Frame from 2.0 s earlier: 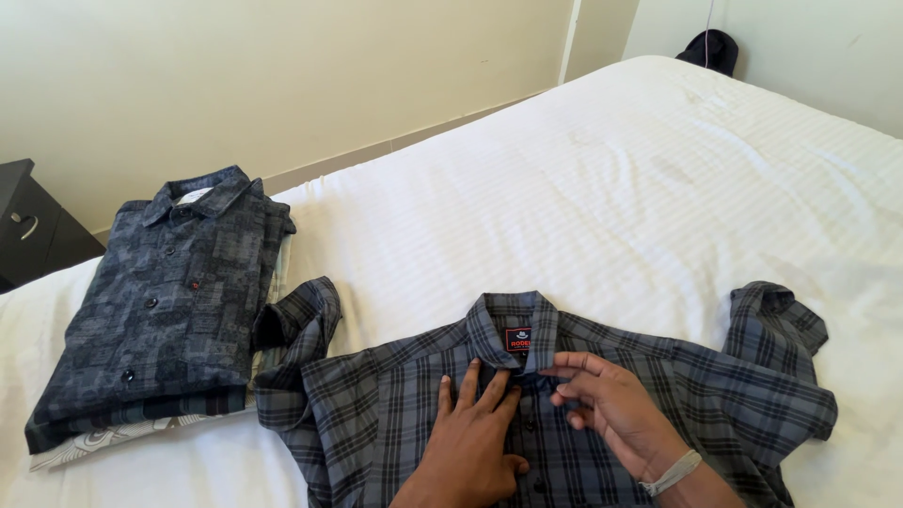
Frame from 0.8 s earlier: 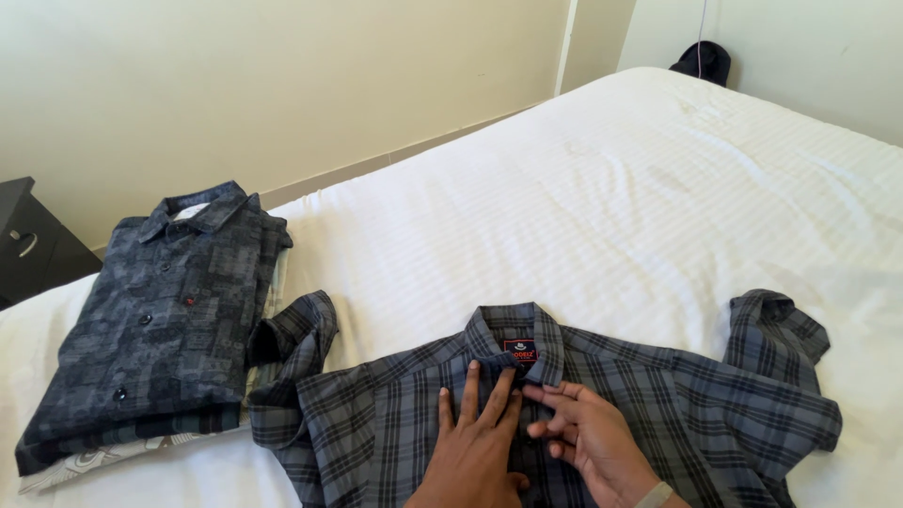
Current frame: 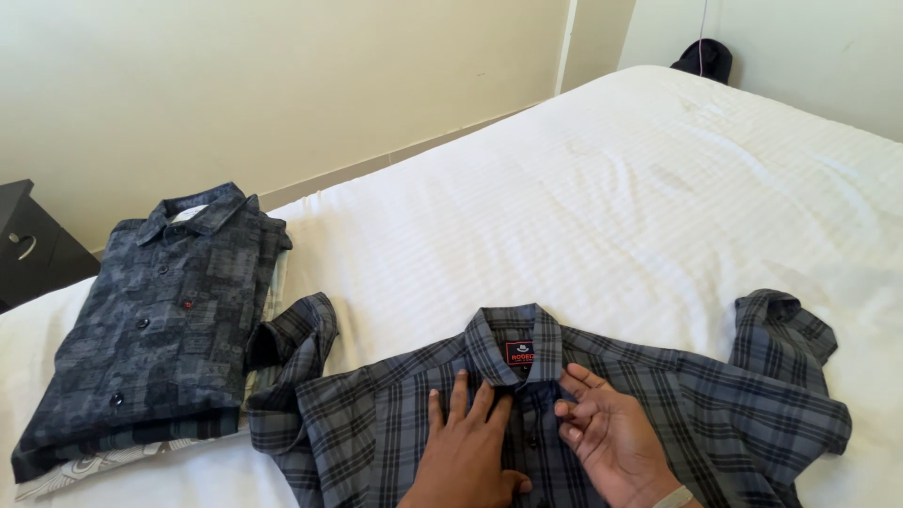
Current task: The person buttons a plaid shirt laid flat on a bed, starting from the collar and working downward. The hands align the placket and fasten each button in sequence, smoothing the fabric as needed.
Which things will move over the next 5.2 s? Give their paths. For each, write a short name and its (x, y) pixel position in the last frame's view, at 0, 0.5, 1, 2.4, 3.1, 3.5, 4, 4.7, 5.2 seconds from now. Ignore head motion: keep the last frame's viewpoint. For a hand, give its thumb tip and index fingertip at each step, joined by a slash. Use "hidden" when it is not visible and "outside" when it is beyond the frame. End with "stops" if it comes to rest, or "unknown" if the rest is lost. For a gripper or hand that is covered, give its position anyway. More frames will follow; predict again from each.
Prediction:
left hand: (526, 488)/(500, 399) (518, 488)/(497, 391) (524, 484)/(470, 361) (513, 385)/(513, 394) (528, 392)/(529, 384) (530, 386)/(532, 381) (435, 375)/(422, 334) (465, 412)/(449, 405) (480, 416)/(487, 360)
right hand: (578, 404)/(565, 371) (555, 419)/(541, 393) (562, 412)/(553, 380) (538, 390)/(526, 403) (552, 379)/(536, 402) (551, 378)/(545, 396) (614, 363)/(628, 328) (577, 383)/(592, 360) (582, 388)/(576, 338)

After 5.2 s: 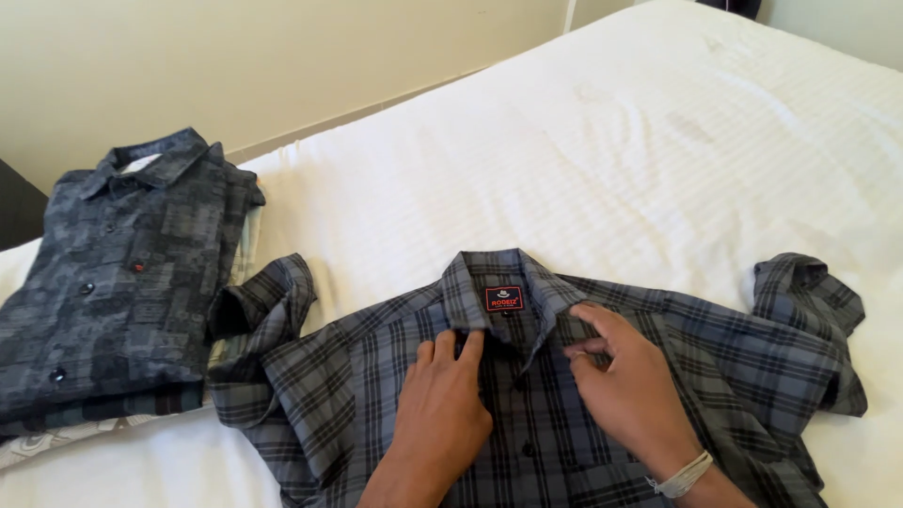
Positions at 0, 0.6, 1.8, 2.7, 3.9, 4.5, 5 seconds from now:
grey plaid shirt: (528, 402) (522, 399) (527, 399) (526, 392) (518, 347) (514, 356) (513, 339)
left hand: (468, 393)/(476, 333) (513, 398)/(502, 389) (515, 382)/(517, 381) (507, 388)/(521, 381) (488, 420)/(476, 405) (506, 377)/(495, 382) (506, 355)/(503, 361)
right hand: (578, 364)/(574, 311) (532, 390)/(520, 395) (528, 386)/(527, 392) (534, 384)/(536, 401) (547, 438)/(536, 401) (525, 381)/(521, 385) (529, 358)/(529, 363)

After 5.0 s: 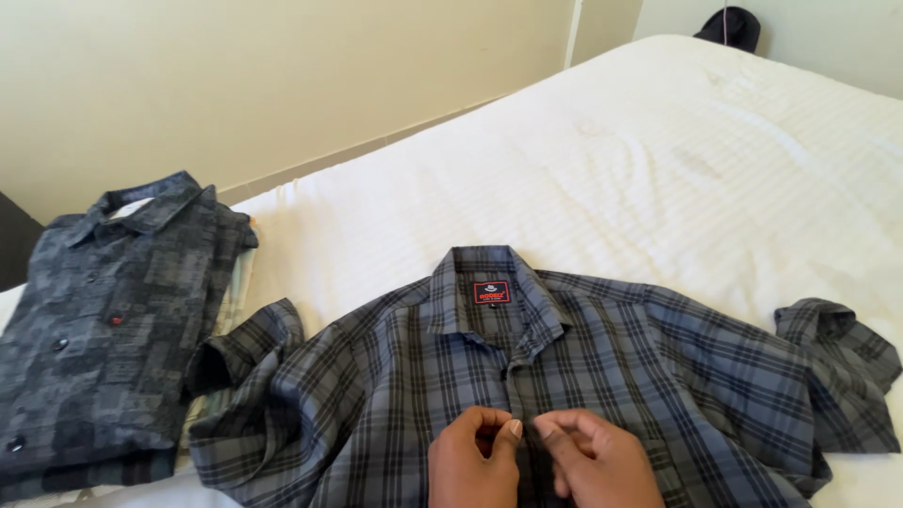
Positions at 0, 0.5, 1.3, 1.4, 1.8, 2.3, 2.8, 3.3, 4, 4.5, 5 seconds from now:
grey plaid shirt: (522, 401) (523, 403) (525, 407) (526, 409) (528, 410) (527, 410) (525, 432) (535, 470) (530, 470) (532, 470) (529, 456)
left hand: (514, 423)/(511, 430) (515, 426)/(513, 429) (508, 434)/(510, 421) (507, 436)/(508, 420) (514, 439)/(513, 425) (493, 428)/(496, 419) outside outside outside outside/(534, 493) outside/(523, 500)
right hand: (540, 424)/(540, 427) (531, 432)/(534, 441) (533, 438)/(535, 444) (531, 438)/(536, 443) (530, 433)/(533, 443) (560, 417)/(549, 438) outside outside outside outside outside

